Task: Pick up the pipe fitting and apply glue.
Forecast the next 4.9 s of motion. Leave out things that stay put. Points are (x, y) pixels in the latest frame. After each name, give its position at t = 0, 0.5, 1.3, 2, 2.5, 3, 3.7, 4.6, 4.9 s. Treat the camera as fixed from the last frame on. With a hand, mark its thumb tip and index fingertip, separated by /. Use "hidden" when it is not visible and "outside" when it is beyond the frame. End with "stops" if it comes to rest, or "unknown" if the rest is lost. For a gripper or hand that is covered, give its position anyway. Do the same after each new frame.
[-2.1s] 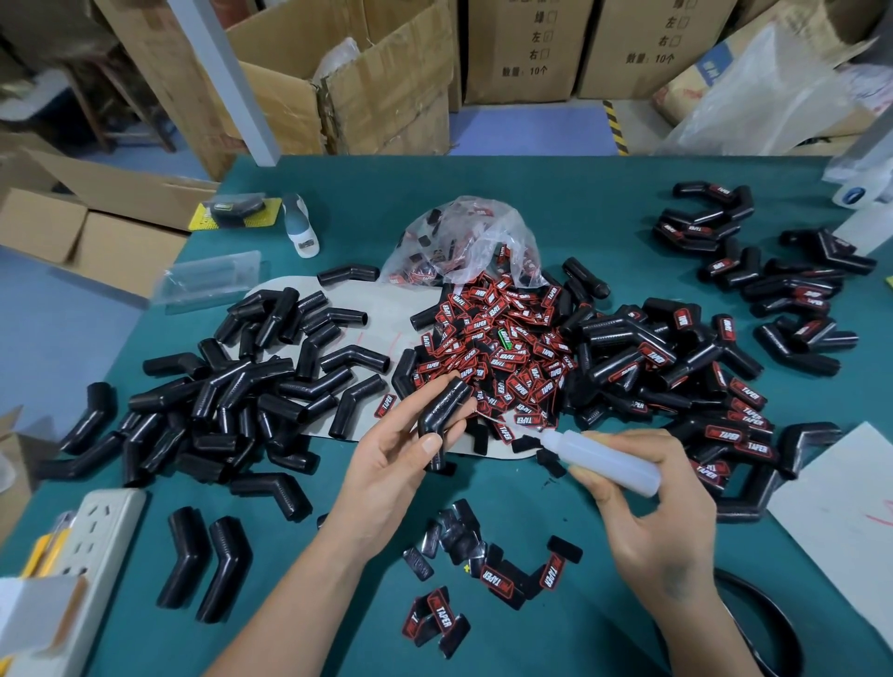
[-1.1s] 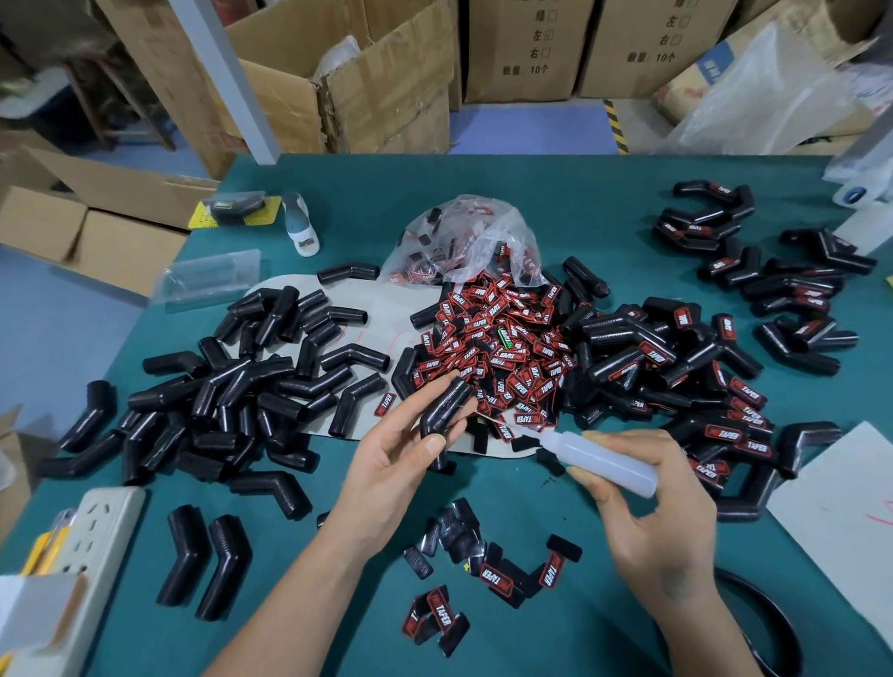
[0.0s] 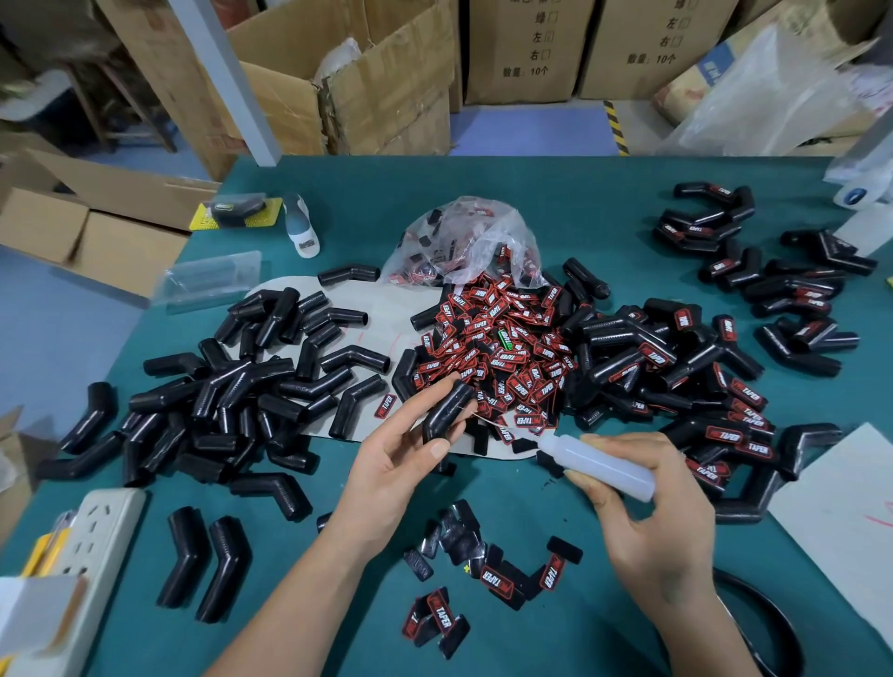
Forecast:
right hand: (581, 472)/(596, 443) (579, 473)/(593, 447) (571, 478)/(587, 450) (572, 479)/(588, 450) (577, 474)/(592, 446) (578, 476)/(595, 446) (575, 476)/(590, 450) (595, 466)/(614, 439) (595, 467)/(618, 438)

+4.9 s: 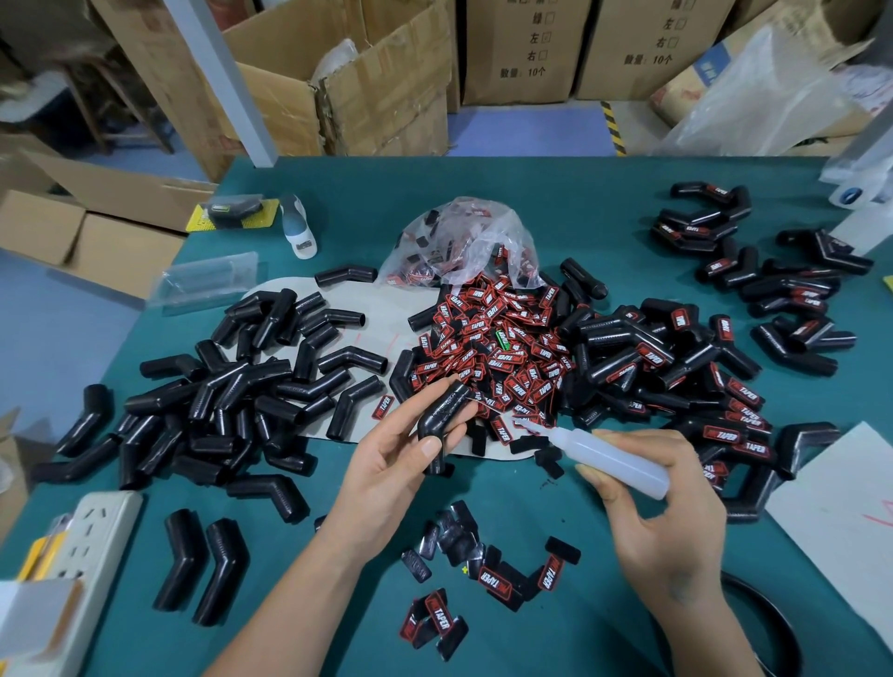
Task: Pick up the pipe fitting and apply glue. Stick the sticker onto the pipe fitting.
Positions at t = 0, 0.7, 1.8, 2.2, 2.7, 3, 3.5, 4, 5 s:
black angled pipe fitting: (441, 412) (443, 411) (444, 413) (435, 414) (431, 418) (429, 415) (422, 411) (429, 414) (437, 416)
translucent glue bottle with needle tip: (614, 462) (615, 464) (624, 451) (585, 439) (602, 443) stops
left hand: (438, 438)/(448, 385) (441, 438)/(451, 384) (446, 431)/(445, 381) (434, 433)/(440, 386) (430, 432)/(434, 407) (427, 428)/(423, 396) (423, 420)/(418, 392) (428, 421)/(426, 396) (431, 424)/(426, 396)
right hand: (592, 468)/(615, 438) (591, 467)/(613, 441) (592, 463)/(632, 441) (571, 449)/(587, 426) (619, 457)/(628, 450) (496, 431)/(483, 403) (493, 438)/(486, 423) (515, 464)/(495, 434) (516, 457)/(502, 422)

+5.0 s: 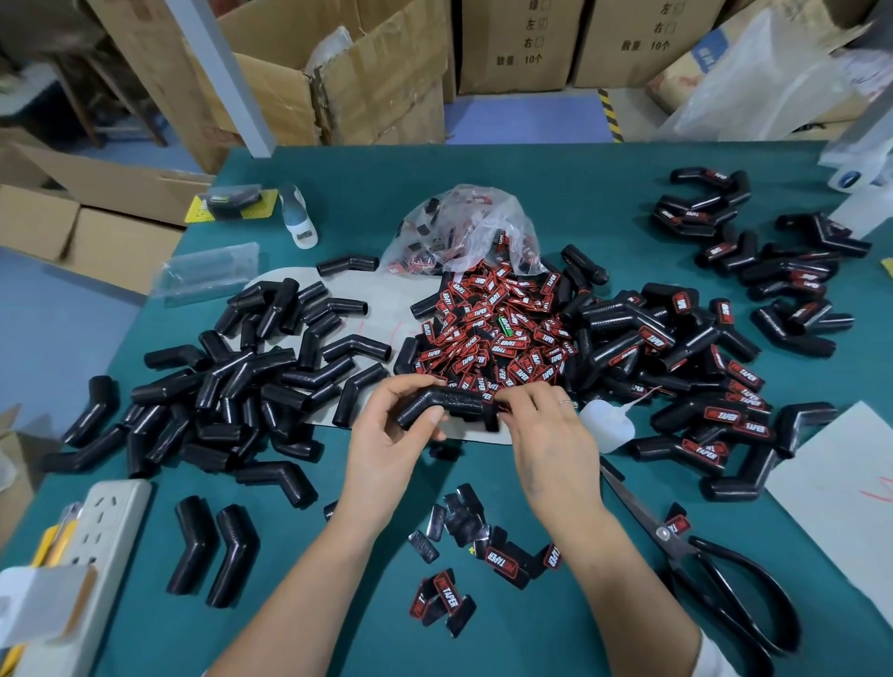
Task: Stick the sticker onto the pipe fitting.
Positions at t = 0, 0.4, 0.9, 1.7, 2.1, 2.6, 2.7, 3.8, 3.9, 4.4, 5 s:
black angled pipe fitting: (442, 401) (441, 400) (442, 400) (432, 398) (433, 396) (438, 399) (439, 399) (444, 409) (448, 412) (444, 408) (454, 415)
red and black logo sticker: hidden hidden hidden hidden (489, 434) (486, 437) (486, 438) (491, 433) (486, 438) (490, 425) (475, 447)
left hand: (436, 409)/(431, 381) (435, 409)/(431, 382) (439, 411)/(436, 382) (433, 405)/(429, 378) (432, 406)/(425, 375) (435, 408)/(430, 382) (437, 408)/(431, 380) (433, 409)/(416, 348) (437, 412)/(423, 350) (434, 410)/(421, 351) (450, 419)/(441, 357)
right hand: (520, 441)/(506, 407) (536, 438)/(509, 404) (517, 436)/(504, 409) (497, 425)/(496, 415) (504, 431)/(494, 421) (494, 439)/(491, 434) (499, 445)/(496, 441) (490, 430)/(494, 428) (478, 434)/(488, 436) (489, 424)/(493, 419) (473, 443)/(479, 442)

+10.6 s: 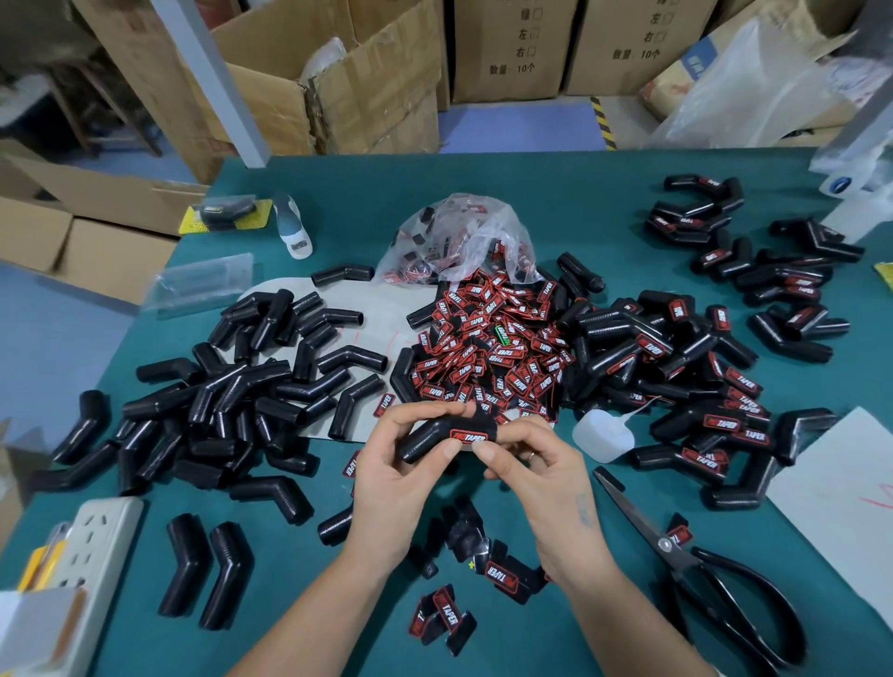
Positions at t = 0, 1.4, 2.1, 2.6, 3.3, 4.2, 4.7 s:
black angled pipe fitting: (444, 430) (447, 435) (448, 436) (447, 437) (456, 431) (463, 429) (464, 429)
left hand: (455, 434)/(446, 408) (460, 439)/(448, 417) (460, 437)/(450, 416) (460, 441)/(443, 422) (459, 443)/(472, 438) (459, 441)/(471, 432) (460, 439)/(473, 427)
right hand: (478, 450)/(480, 447) (477, 450)/(479, 452) (471, 449)/(479, 453) (468, 449)/(472, 444) (474, 448)/(472, 440) (488, 436)/(483, 456) (495, 429)/(474, 440)

